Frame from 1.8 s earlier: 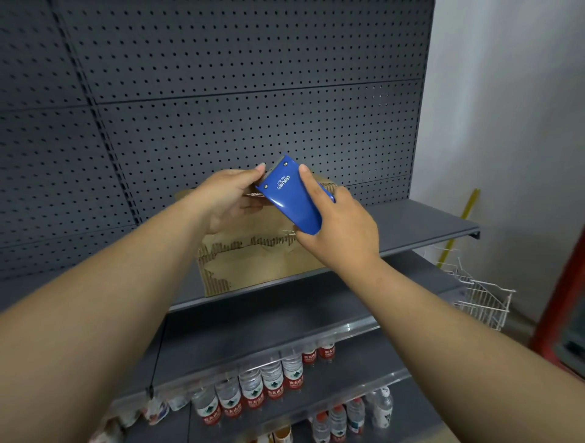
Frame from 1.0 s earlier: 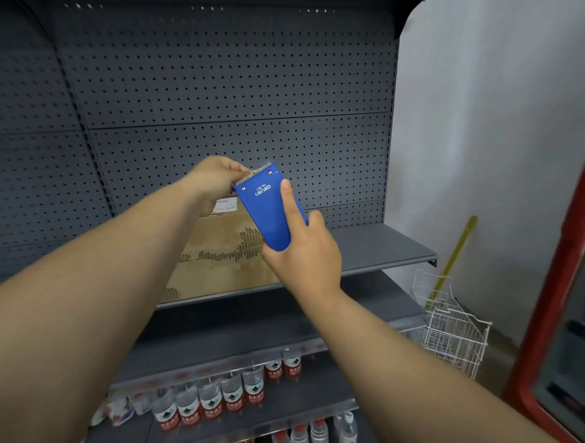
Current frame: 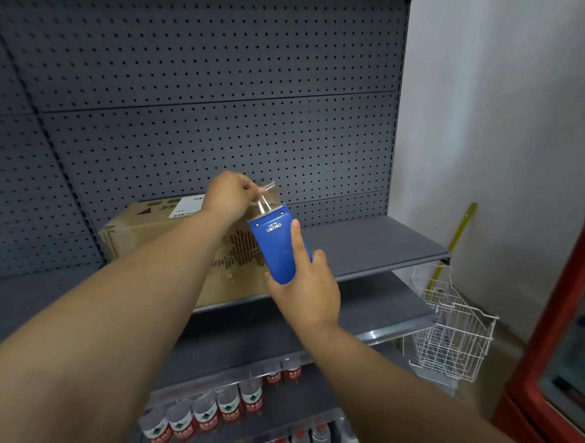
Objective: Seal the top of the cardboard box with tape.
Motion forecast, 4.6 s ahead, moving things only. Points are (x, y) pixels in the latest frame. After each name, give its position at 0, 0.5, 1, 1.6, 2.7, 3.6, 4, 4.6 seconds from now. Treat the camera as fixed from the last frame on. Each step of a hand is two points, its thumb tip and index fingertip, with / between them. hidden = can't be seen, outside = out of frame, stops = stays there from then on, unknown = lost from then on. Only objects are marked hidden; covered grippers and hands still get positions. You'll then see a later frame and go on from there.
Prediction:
blue tape dispenser: (279, 248) (280, 245) (280, 246) (276, 232) (261, 204) (277, 223) stops
brown cardboard box: (218, 258) (218, 258) (218, 258) (213, 252) (202, 233) (189, 202) (184, 201) (184, 198)
left hand: (265, 186)/(260, 197) (268, 194)/(262, 201) (270, 197)/(266, 192) (248, 205)/(270, 192) (259, 166)/(247, 183) (261, 165)/(269, 153) (274, 164)/(270, 170) (276, 173)/(275, 175)
right hand: (268, 268)/(298, 217) (268, 264)/(296, 216) (269, 263)/(295, 217) (256, 251)/(295, 203) (240, 209)/(279, 174) (259, 226)/(294, 189) (257, 227)/(292, 192) (254, 227)/(289, 191)

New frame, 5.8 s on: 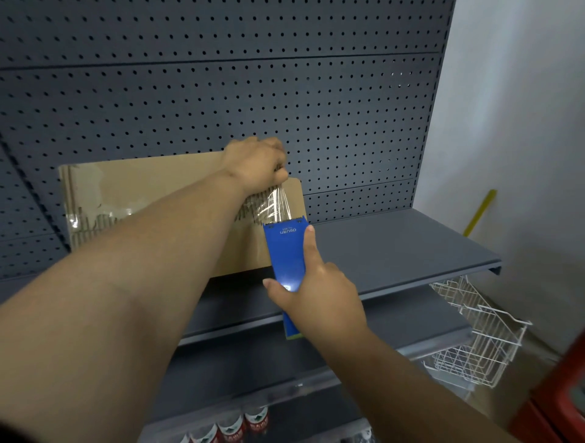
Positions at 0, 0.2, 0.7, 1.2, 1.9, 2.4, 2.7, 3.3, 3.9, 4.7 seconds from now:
blue tape dispenser: (288, 267) (287, 264) (287, 264) (292, 258) (291, 262) (295, 263) (312, 251) (317, 257) (314, 256) (332, 301)
brown cardboard box: (169, 187) (168, 193) (165, 195) (165, 201) (172, 210) (174, 208) (180, 203) (197, 208) stops
left hand: (283, 166)/(281, 166) (292, 176)/(284, 168) (277, 194)/(288, 184) (285, 202)/(269, 203) (299, 209)/(290, 156) (287, 175)/(278, 160) (298, 157)/(285, 148) (316, 179)/(299, 172) (290, 201)/(313, 181) (302, 199)/(308, 194)
right hand: (267, 275)/(310, 218) (266, 270)/(309, 215) (265, 269)/(307, 216) (268, 264)/(309, 213) (271, 272)/(310, 215) (273, 272)/(313, 214) (289, 259)/(327, 202) (296, 265)/(330, 211) (295, 263)/(329, 212) (315, 317)/(351, 257)

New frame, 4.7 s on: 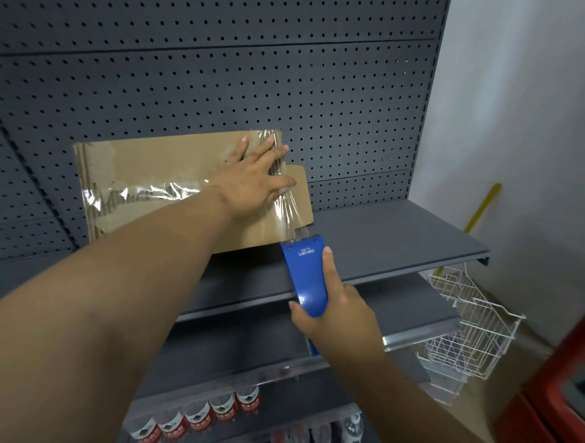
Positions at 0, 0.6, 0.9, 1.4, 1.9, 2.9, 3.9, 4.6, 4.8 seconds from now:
blue tape dispenser: (309, 283) (308, 290) (304, 283) (310, 255) (298, 213) (281, 221) (300, 221) (328, 221) (322, 175)
brown cardboard box: (183, 192) (184, 192) (183, 194) (183, 167) (202, 196) (170, 167) (159, 174) stops
left hand: (286, 185)/(294, 181) (278, 187)/(299, 169) (292, 228)/(308, 198) (274, 221)/(297, 180) (259, 180)/(276, 158) (288, 174)/(285, 181) (286, 175)/(271, 184) (285, 177)/(272, 187) (283, 186)/(281, 179)
right hand: (292, 298)/(329, 242) (296, 303)/(323, 249) (291, 295)/(317, 244) (294, 264)/(325, 212) (279, 222)/(304, 168) (261, 225)/(295, 181) (263, 208)/(285, 208) (290, 211)/(316, 212) (294, 154)/(315, 142)

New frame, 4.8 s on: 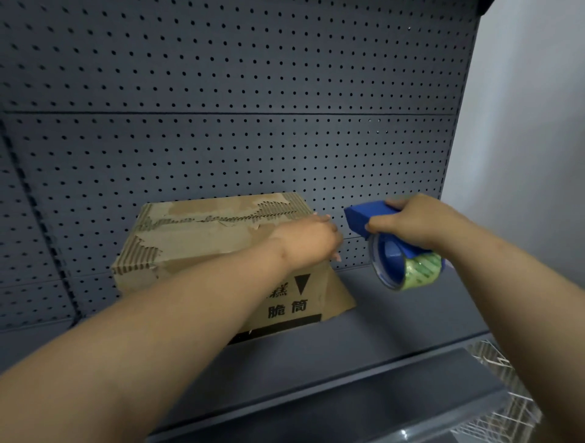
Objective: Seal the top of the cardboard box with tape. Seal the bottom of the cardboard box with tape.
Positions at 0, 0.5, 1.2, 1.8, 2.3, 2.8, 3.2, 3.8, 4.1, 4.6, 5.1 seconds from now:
blue tape dispenser: (393, 247) (359, 191) (363, 160) (250, 160) (212, 244) (206, 333) (125, 355) (15, 325) outside outside outside
brown cardboard box: (219, 245) (219, 245) (248, 266) (223, 273) (184, 333) (159, 389) outside stops
left hand: (337, 252)/(329, 242) (344, 261)/(348, 237) (263, 193)/(263, 185) (185, 233)/(132, 203) (177, 336)/(63, 283) (132, 314)/(74, 269) (117, 208)/(144, 260) (10, 130)/(61, 217) (44, 207)/(55, 253) (42, 257)/(40, 321) (76, 247)/(100, 285)
right hand: (367, 225)/(378, 211) (343, 170)/(361, 136) (350, 145)/(369, 103) (230, 161)/(275, 104) (176, 264)/(254, 187) (168, 362)/(248, 277) (79, 401)/(173, 306) outside/(62, 260) outside outside outside

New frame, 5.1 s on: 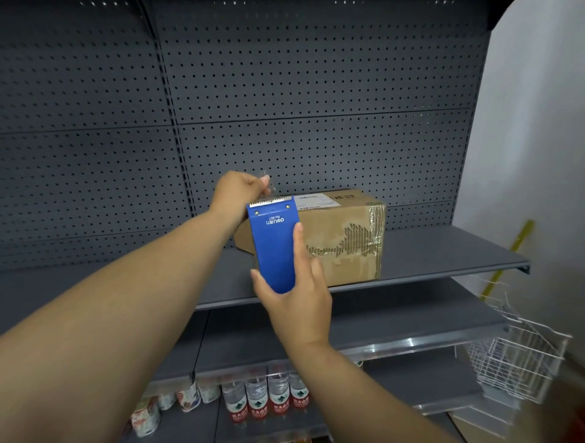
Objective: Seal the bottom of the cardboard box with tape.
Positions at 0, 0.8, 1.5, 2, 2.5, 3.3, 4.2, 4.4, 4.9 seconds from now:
blue tape dispenser: (275, 247) (259, 253) (257, 255) (256, 253) (261, 236) (260, 202) (248, 211) (248, 223) (254, 230)
brown cardboard box: (324, 242) (324, 242) (324, 242) (324, 242) (300, 224) (300, 199) (278, 206) (280, 206) (282, 205)
left hand: (268, 174)/(270, 193) (259, 203)/(254, 214) (263, 211)/(257, 213) (260, 219)/(263, 209) (260, 208)/(264, 205) (268, 178)/(262, 187) (271, 182)/(257, 189) (272, 184)/(260, 190) (266, 173)/(262, 186)
right hand: (249, 272)/(305, 225) (237, 273)/(283, 236) (238, 278)/(279, 237) (238, 276)/(275, 235) (243, 252)/(279, 212) (243, 205)/(276, 177) (234, 217)/(265, 185) (233, 229)/(266, 197) (242, 237)/(272, 206)

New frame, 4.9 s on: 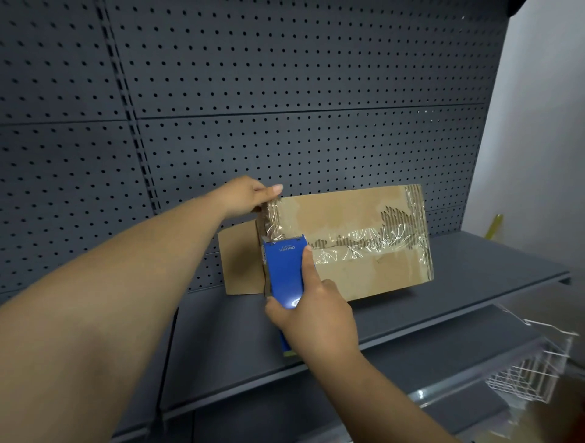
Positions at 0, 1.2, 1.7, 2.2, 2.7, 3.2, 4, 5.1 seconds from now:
blue tape dispenser: (286, 279) (285, 281) (286, 282) (284, 287) (289, 318) (289, 318) (300, 310) (330, 260)
brown cardboard box: (346, 245) (346, 245) (347, 247) (345, 247) (346, 249) (347, 248) (350, 245) (384, 218)
left hand: (284, 188)/(273, 205) (291, 195)/(277, 204) (293, 198)/(294, 168) (298, 195)/(296, 199) (300, 192)/(296, 197) (297, 192)/(299, 172) (295, 245)/(320, 205) (313, 194)/(302, 176)
right hand: (270, 294)/(307, 239) (267, 299)/(304, 241) (269, 298)/(304, 242) (265, 305)/(305, 248) (264, 339)/(310, 276) (271, 334)/(309, 277) (282, 324)/(313, 263) (316, 271)/(339, 212)

